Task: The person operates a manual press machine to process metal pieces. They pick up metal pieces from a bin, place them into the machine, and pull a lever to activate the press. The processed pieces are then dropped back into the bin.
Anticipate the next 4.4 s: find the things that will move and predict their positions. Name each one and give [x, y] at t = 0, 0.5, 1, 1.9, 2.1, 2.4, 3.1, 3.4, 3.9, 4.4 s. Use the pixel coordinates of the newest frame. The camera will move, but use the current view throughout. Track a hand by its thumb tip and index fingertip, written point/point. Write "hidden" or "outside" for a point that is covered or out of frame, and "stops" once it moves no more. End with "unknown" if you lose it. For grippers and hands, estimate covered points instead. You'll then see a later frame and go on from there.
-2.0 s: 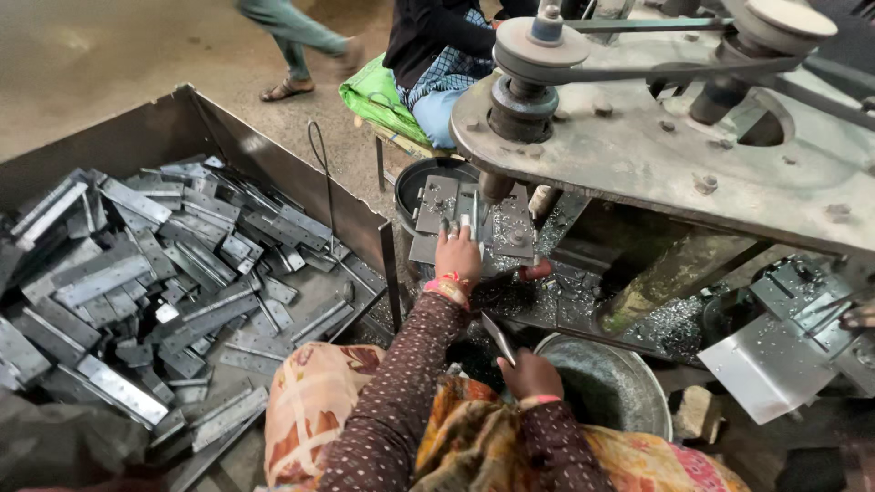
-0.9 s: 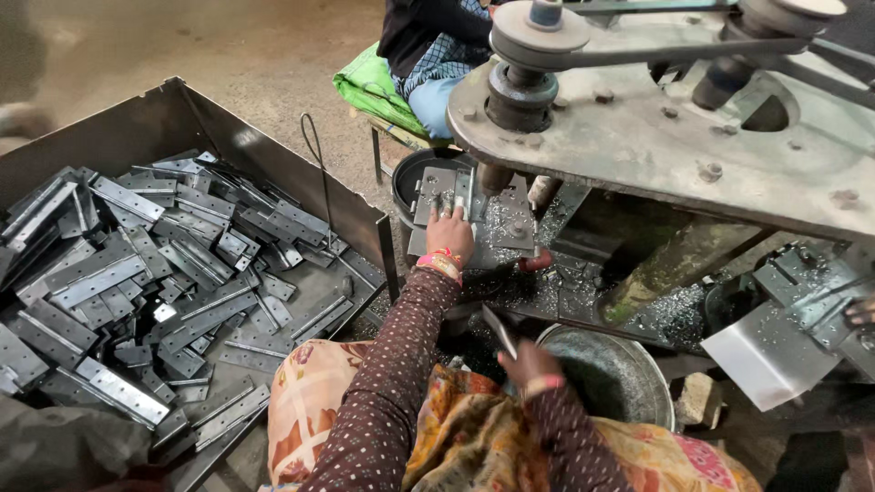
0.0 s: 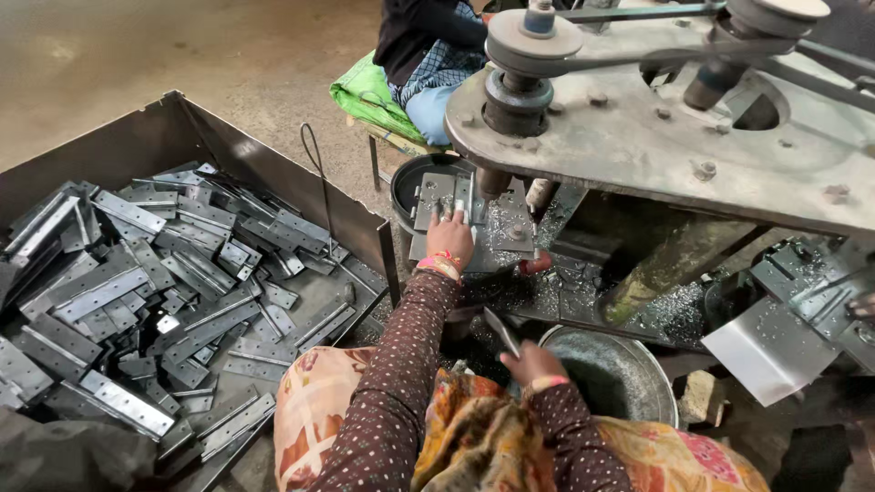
metal press lever: [502, 332] [515, 323] [506, 319] [503, 337] [500, 328] [498, 342] [500, 353] [503, 323] [504, 339] [503, 334]
steel hinge: [469, 200] [482, 276] [441, 257] [472, 239] [469, 238] [468, 234] [470, 231] [473, 218] [471, 206] [471, 206]
left hand: [465, 231]/[463, 230] [474, 297]/[472, 286] [466, 257]/[463, 242] [471, 280]/[464, 271] [467, 269]/[462, 258] [466, 269]/[462, 261] [470, 261]/[466, 257] [472, 255]/[469, 254] [516, 428]/[515, 421] [480, 292]/[472, 269]
right hand: [502, 357]/[520, 365] [526, 299]/[549, 296] [522, 301]/[544, 300] [498, 363]/[524, 357] [500, 357]/[519, 350] [500, 366]/[518, 358] [505, 376]/[524, 369] [513, 350]/[529, 350] [507, 362]/[525, 361] [503, 358]/[520, 353]

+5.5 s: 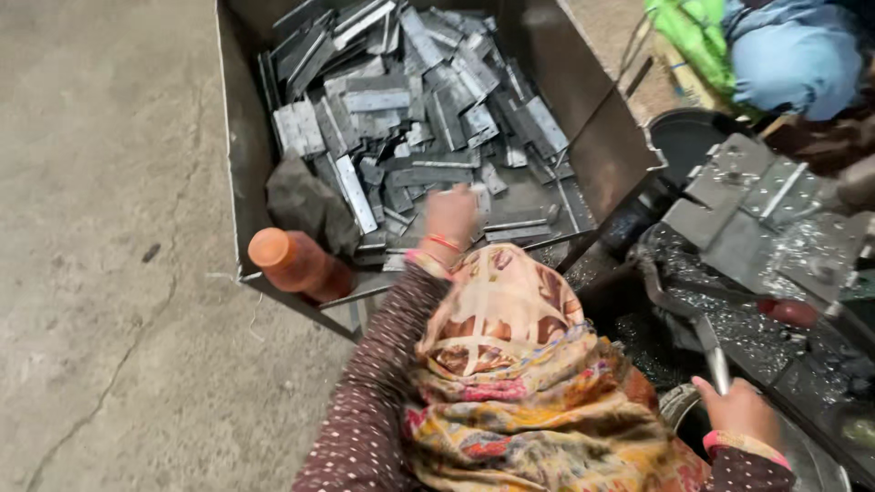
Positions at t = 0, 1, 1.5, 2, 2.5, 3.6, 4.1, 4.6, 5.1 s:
metal press lever: [712, 353] [722, 367] [712, 368] [697, 348] [700, 336] [712, 326] [684, 346] [684, 344] [683, 353]
steel hinge: [432, 172] [446, 160] [454, 171] [723, 224] [745, 229] [746, 223] [758, 212] [770, 195] [784, 180]
left hand: [473, 210]/[470, 209] [451, 162]/[456, 149] [462, 188]/[466, 161] [706, 241]/[692, 218] [734, 248]/[727, 243] [727, 257]/[711, 251] [737, 246]/[724, 242] [727, 247]/[720, 246] [744, 217]/[736, 217]
right hand: [697, 378]/[730, 398] [705, 391]/[733, 401] [695, 391]/[718, 411] [676, 373]/[703, 389] [684, 363]/[703, 378] [698, 351]/[719, 365] [672, 368]/[693, 384] [664, 373]/[675, 389] [676, 362]/[702, 370]

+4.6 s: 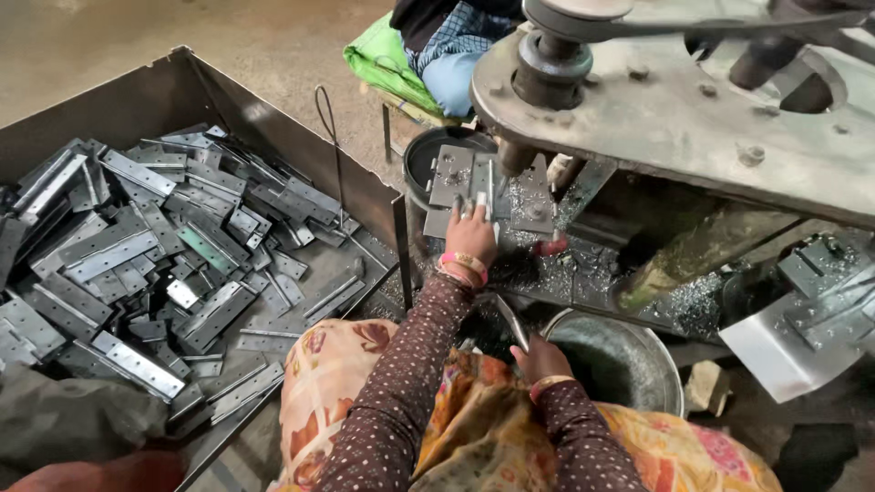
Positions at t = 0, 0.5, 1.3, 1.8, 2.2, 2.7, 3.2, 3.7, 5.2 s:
metal press lever: [513, 324] [517, 330] [519, 312] [520, 311] [513, 310] [517, 308] [512, 312] [514, 325] [540, 327]
steel hinge: [489, 191] [493, 176] [505, 237] [477, 221] [488, 222] [490, 217] [486, 205] [492, 203] [501, 178]
left hand: [489, 240]/[486, 241] [487, 213]/[484, 214] [499, 248]/[498, 235] [486, 250]/[458, 227] [483, 255]/[480, 251] [483, 250]/[486, 239] [483, 240]/[479, 242] [486, 242]/[483, 247] [302, 265]/[303, 270]
right hand: [512, 356]/[528, 361] [516, 341]/[536, 334] [545, 302]/[568, 295] [535, 305]/[558, 302] [517, 321]/[550, 312] [520, 337]/[536, 328] [518, 342]/[534, 335] [515, 357]/[532, 356] [539, 353]/[560, 353]

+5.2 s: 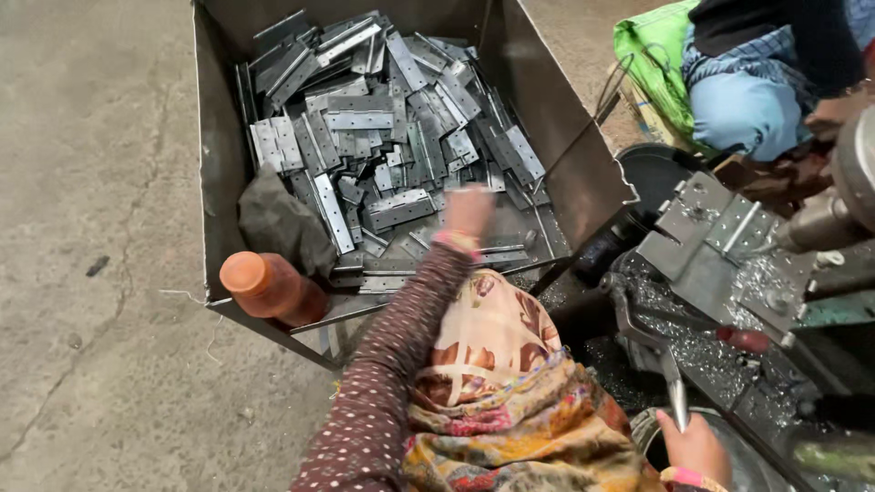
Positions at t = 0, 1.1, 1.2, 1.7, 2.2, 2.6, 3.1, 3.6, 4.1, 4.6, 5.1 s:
metal press lever: [675, 388] [665, 377] [666, 367] [654, 382] [656, 381] [674, 360] [673, 360] [655, 375] [701, 375] [690, 366] [668, 364]
steel hinge: [401, 208] [697, 270] [700, 274] [720, 269] [724, 252] [725, 244] [734, 231] [732, 227] [720, 310] [698, 263] [711, 259]
left hand: [486, 202]/[484, 207] [693, 285]/[675, 259] [674, 308]/[680, 274] [690, 291]/[684, 286] [700, 278]/[687, 270] [699, 276]/[691, 272] [700, 267]/[694, 263] [699, 262]/[693, 255] [690, 313]/[694, 305] [676, 268]/[680, 258] [700, 284]/[684, 273]
right hand: [661, 412]/[682, 426] [652, 403]/[677, 415] [653, 400]/[676, 409] [640, 404]/[653, 420] [647, 402]/[664, 418] [659, 392]/[681, 411] [657, 391]/[678, 402] [648, 393]/[661, 415] [734, 367]/[758, 383] [723, 366]/[742, 383] [658, 379]/[686, 395]

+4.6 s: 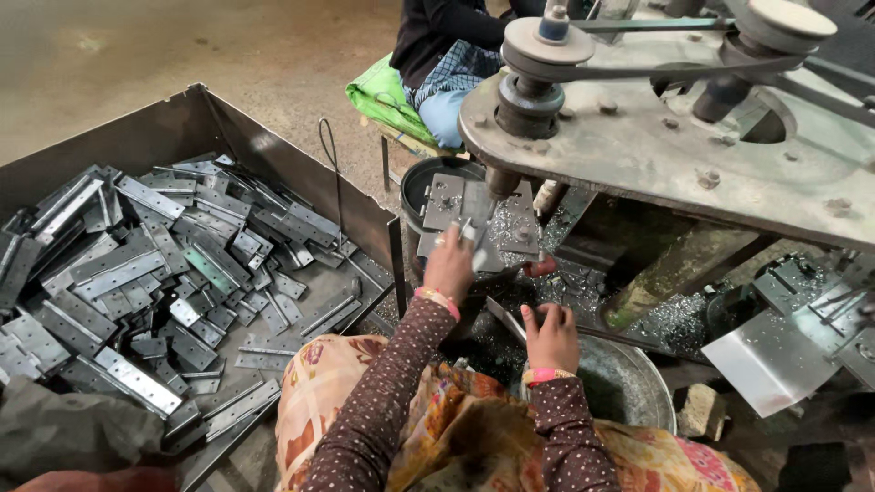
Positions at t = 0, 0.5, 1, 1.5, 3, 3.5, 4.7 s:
metal press lever: [507, 320] [502, 326] [505, 314] [508, 323] [504, 341] [530, 308] [522, 304]
steel hinge: [469, 242] [475, 235] [477, 227] [479, 221] [476, 190] [479, 199] [479, 199]
left hand: [461, 253]/[461, 244] [482, 256]/[471, 252] [475, 253]/[470, 249] [480, 248]/[475, 248] [480, 232]/[476, 230] [264, 369]/[251, 351] [307, 383]/[296, 356]
right hand: [523, 306]/[544, 310] [500, 342]/[527, 341] [507, 342]/[527, 339] [509, 350]/[533, 353] [504, 361]/[521, 364] [606, 340]/[562, 340] [456, 370]/[452, 358]

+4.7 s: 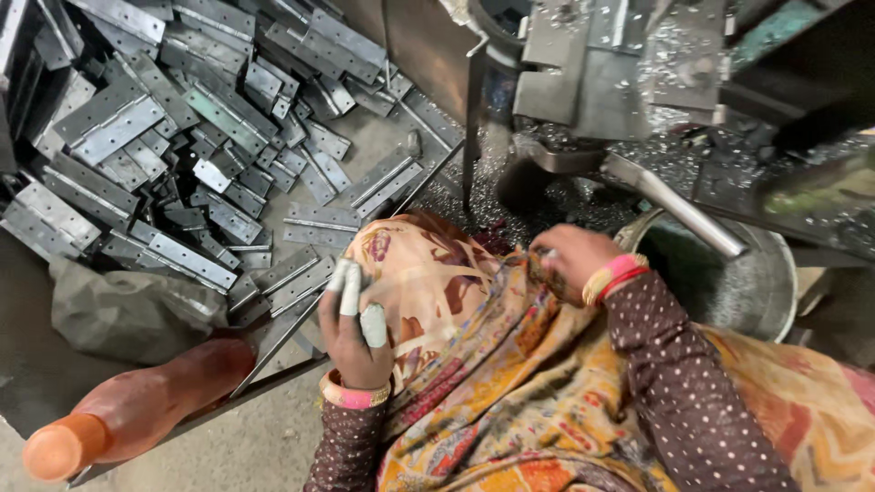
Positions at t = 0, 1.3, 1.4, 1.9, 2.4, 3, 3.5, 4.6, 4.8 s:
left hand: [375, 303]/[356, 270] [198, 266]/[195, 258] [237, 322]/[248, 302] [439, 254]/[428, 227] [418, 192]/[417, 180] [320, 217]/[315, 196] [343, 281]/[318, 265] [296, 330]/[283, 309] [287, 259]/[267, 247]
right hand: [542, 262]/[536, 245] [604, 391]/[594, 344] [518, 483]/[520, 428] outside [559, 250]/[567, 240] [517, 192]/[525, 160] [506, 280]/[514, 251] [381, 489]/[385, 453] outside/[393, 476]

